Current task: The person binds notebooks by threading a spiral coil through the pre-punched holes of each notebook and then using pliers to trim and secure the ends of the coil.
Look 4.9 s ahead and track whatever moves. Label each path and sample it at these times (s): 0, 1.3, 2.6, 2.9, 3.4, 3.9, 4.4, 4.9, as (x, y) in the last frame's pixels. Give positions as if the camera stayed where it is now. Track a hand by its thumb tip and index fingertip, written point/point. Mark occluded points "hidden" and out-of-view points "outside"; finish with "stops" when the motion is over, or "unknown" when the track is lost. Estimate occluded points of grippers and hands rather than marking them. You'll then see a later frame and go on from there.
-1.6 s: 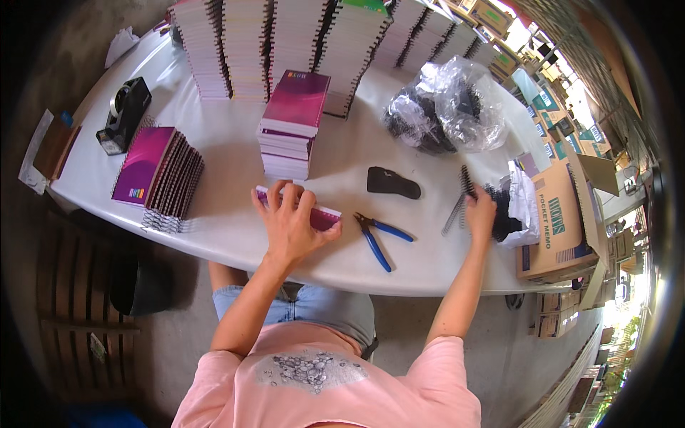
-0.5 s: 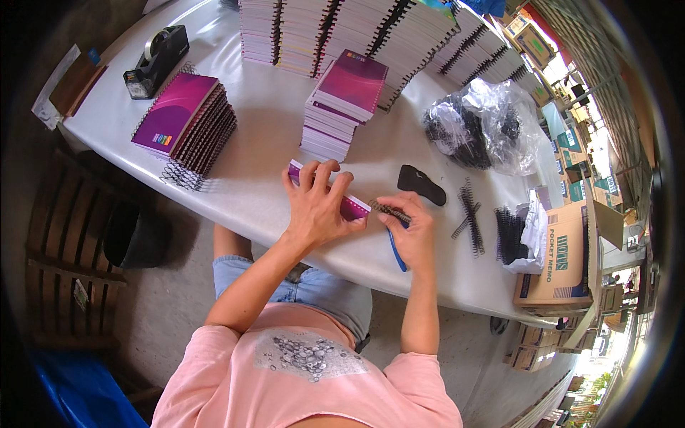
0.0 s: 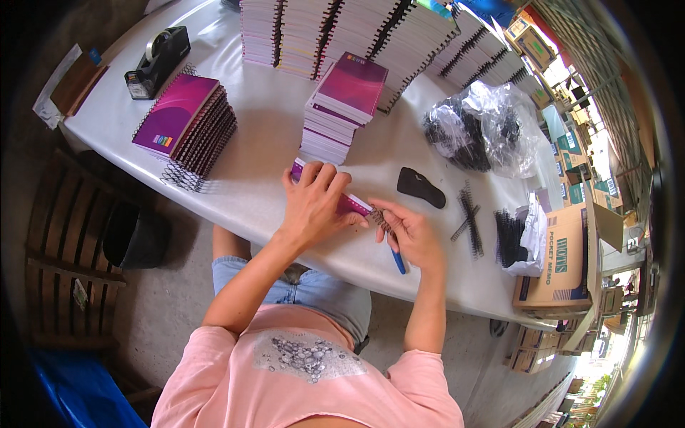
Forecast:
blue-handled pliers: (397, 257) (397, 257) (397, 257) (397, 257) (395, 233) (311, 240) (383, 244) (409, 256)
black rubber pad: (420, 187) (367, 201) (313, 189) (367, 170) (413, 179) stops
purple notebook: (333, 193) (327, 207) (324, 210) (334, 207) (329, 189) (317, 185) (310, 178) (246, 111)
black spiral coil: (382, 221) (364, 226) (336, 218) (338, 201) (343, 181) (334, 175) (322, 160) (231, 79)
left hand: (367, 221)/(344, 185) (349, 228)/(325, 199) (334, 224)/(298, 167) (326, 198)/(299, 169) (316, 192)/(275, 145) (307, 199)/(266, 152) (271, 175)/(214, 145) (132, 164)/(107, 144)
right hand: (380, 226)/(374, 215) (380, 218)/(369, 210) (338, 193)/(324, 176) (385, 186)/(370, 167) (398, 246)/(409, 225) (322, 250)/(329, 214) (375, 250)/(390, 224) (272, 81)/(292, 49)

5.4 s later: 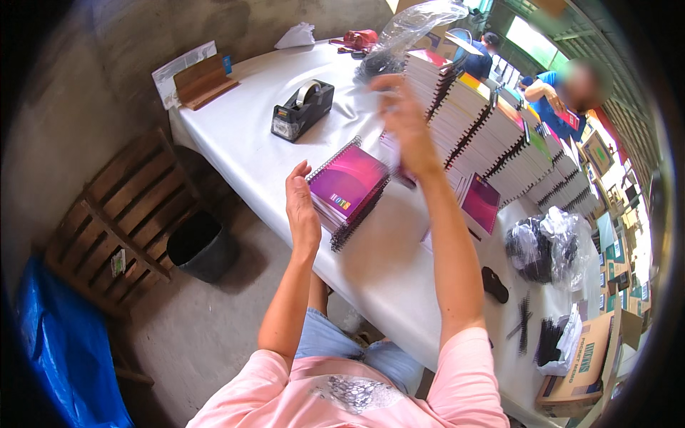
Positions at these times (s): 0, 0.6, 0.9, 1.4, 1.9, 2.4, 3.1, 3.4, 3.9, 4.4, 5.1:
black rubber pad: (493, 285) (493, 285) (493, 285) (493, 285) (493, 285) (493, 285) (493, 285) (493, 285) (487, 279) (460, 314) (460, 285)
purple notebook: (481, 203) (475, 203) (477, 198) (493, 187) (427, 295) (425, 288) (429, 287) (433, 285) (434, 290) (436, 290) (446, 293)
black spiral coil: (333, 159) (365, 191) stops
black spiral coil: hidden hidden hidden hidden hidden hidden (479, 312) (468, 311) (473, 311) (475, 324) (461, 303)
left hand: (295, 177)/(305, 162) (317, 176)/(313, 167) (314, 168)/(281, 152) (467, 244)/(471, 211) (446, 316)/(436, 285) (443, 309)/(437, 289) (446, 307)/(441, 287) (449, 311)/(443, 283) (447, 312)/(437, 283) (446, 313)/(434, 285) (445, 302)/(437, 263)
right hand: (381, 127)/(367, 96) (483, 211)/(511, 203) (479, 208)/(513, 191) (499, 193)/(508, 184) (506, 300)/(524, 285) (544, 319)/(557, 296) (465, 312)/(466, 303) (459, 315)/(457, 309) (491, 294)/(491, 276) (461, 310)/(457, 304) (462, 291)/(459, 278)

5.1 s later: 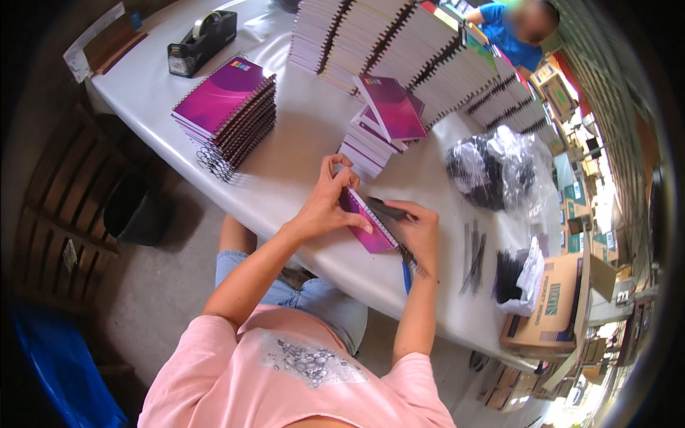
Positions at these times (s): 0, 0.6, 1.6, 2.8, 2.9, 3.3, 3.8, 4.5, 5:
blue-handled pliers: (407, 273) (407, 273) (387, 253) (402, 273) stops
black rubber pad: (390, 210) (375, 204) (426, 220) stops
purple notebook: (366, 220) (364, 218) (357, 201) (309, 190) (273, 123) (229, 93) stops
purple notebook: (392, 108) (392, 108) (392, 108) (392, 108) (392, 108) (392, 108) (400, 115) (358, 215) (351, 212)
black spiral coil: (384, 232) (371, 221) (375, 197) (306, 154) (244, 90) (210, 70) (206, 73) stops
left hand: (370, 231)/(355, 184) (368, 239)/(346, 178) (346, 210)/(327, 164) (242, 179)/(211, 127) (172, 133)/(146, 100) (197, 92)/(200, 82) (175, 116)/(148, 94) (384, 246)/(370, 210) (374, 236)/(363, 214)
right hand: (393, 217)/(388, 202) (378, 215)/(367, 197) (374, 269)/(383, 243) (366, 191)/(393, 153) (323, 88)/(339, 64) (256, 62)/(263, 56) (423, 129)/(449, 116) (467, 250)/(485, 240) (435, 239)/(444, 212)

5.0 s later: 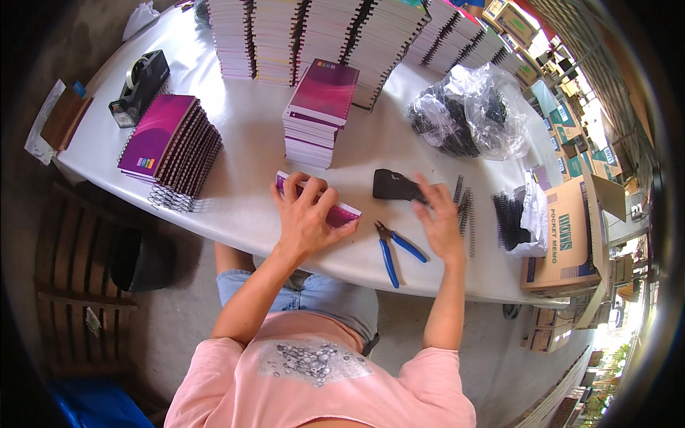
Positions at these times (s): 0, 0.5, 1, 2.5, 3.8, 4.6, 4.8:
black rubber pad: (396, 186) (396, 186) (396, 186) (313, 218) (371, 191) (335, 198) (381, 236)
purple notebook: (320, 202) (324, 200) (325, 195) (303, 198) (334, 209) (330, 199) (328, 208)
black spiral coil: hidden (370, 204) (374, 210) (344, 240) (354, 207) (353, 190) (339, 199)
left hand: (351, 219)/(331, 201) (357, 214)/(335, 200) (355, 212)/(337, 194) (322, 221)/(291, 190) (338, 215)/(312, 169) (331, 201)/(308, 183) (323, 208)/(303, 185)
right hand: (416, 204)/(416, 173) (377, 209)/(367, 197) (372, 211)/(371, 191) (342, 215)/(325, 194) (368, 208)/(355, 179) (334, 225)/(343, 208) (370, 260)/(378, 241)

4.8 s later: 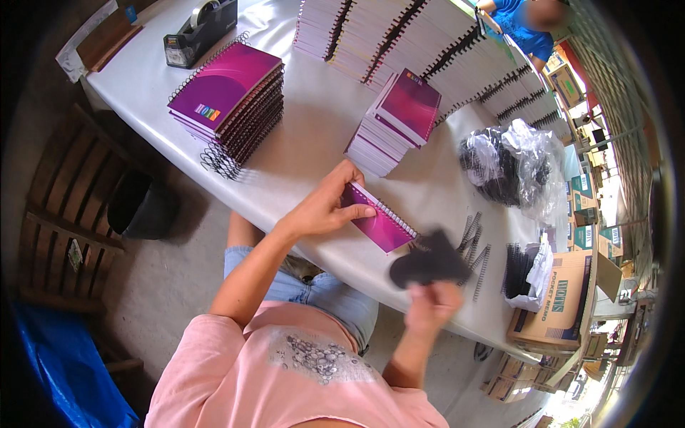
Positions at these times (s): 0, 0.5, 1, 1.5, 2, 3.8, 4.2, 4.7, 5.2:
blue-handled pliers: (416, 277) (416, 277) (416, 277) (416, 277) (418, 265) (406, 262) stops
black rubber pad: (429, 262) (422, 218) (391, 215) (388, 196) (393, 183) stops
purple notebook: (378, 218) (373, 224) (372, 229) (374, 225) (381, 213) (359, 64) (218, 95) (231, 86) (224, 83)
black spiral coil: (389, 212) (388, 225) (385, 233) (380, 225) (392, 203) (324, 67) (285, 89) (256, 108) (247, 97)
left hand: (370, 215)/(357, 187) (372, 222)/(354, 187) (368, 226)/(352, 190) (368, 222)/(354, 184) (371, 208)/(366, 194) (128, 112)/(121, 84) (169, 102)/(183, 82) (172, 94)/(197, 79) (156, 213)/(122, 161)
right hand: (408, 280)/(420, 264) (411, 225)/(408, 207) (391, 223)/(385, 206) (397, 204)/(392, 186) (412, 276)/(427, 257) (397, 29)/(421, 6) (205, 70)/(182, 33) (262, 51)/(276, 35) (412, 117)/(439, 107)

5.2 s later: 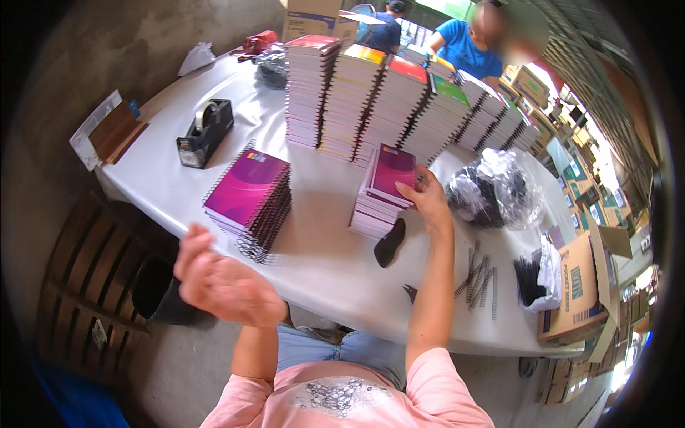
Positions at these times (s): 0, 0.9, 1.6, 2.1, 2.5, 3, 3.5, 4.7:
black rubber pad: (390, 243) (390, 243) (390, 243) (390, 243) (390, 243) (390, 243) (387, 243) (401, 254)
purple notebook: (393, 174) (366, 270) (365, 266) (365, 269) (367, 267) (370, 264) (370, 269) (377, 269)
black spiral coil: hidden hidden hidden hidden (417, 278) (412, 285) (422, 302) (401, 278)
left hand: (232, 282)/(199, 249) (400, 288)/(378, 264) (399, 280)/(383, 267) (394, 283)/(382, 268) (394, 282)/(384, 267) (397, 286)/(383, 263) (395, 289)/(376, 270) (389, 285)/(365, 253)
right hand: (395, 183)/(417, 166) (458, 271)/(476, 251) (494, 263)/(496, 252) (468, 261)/(463, 241) (412, 278)/(409, 269) (409, 275)/(404, 266) (407, 245)/(400, 222) (412, 269)/(400, 257)

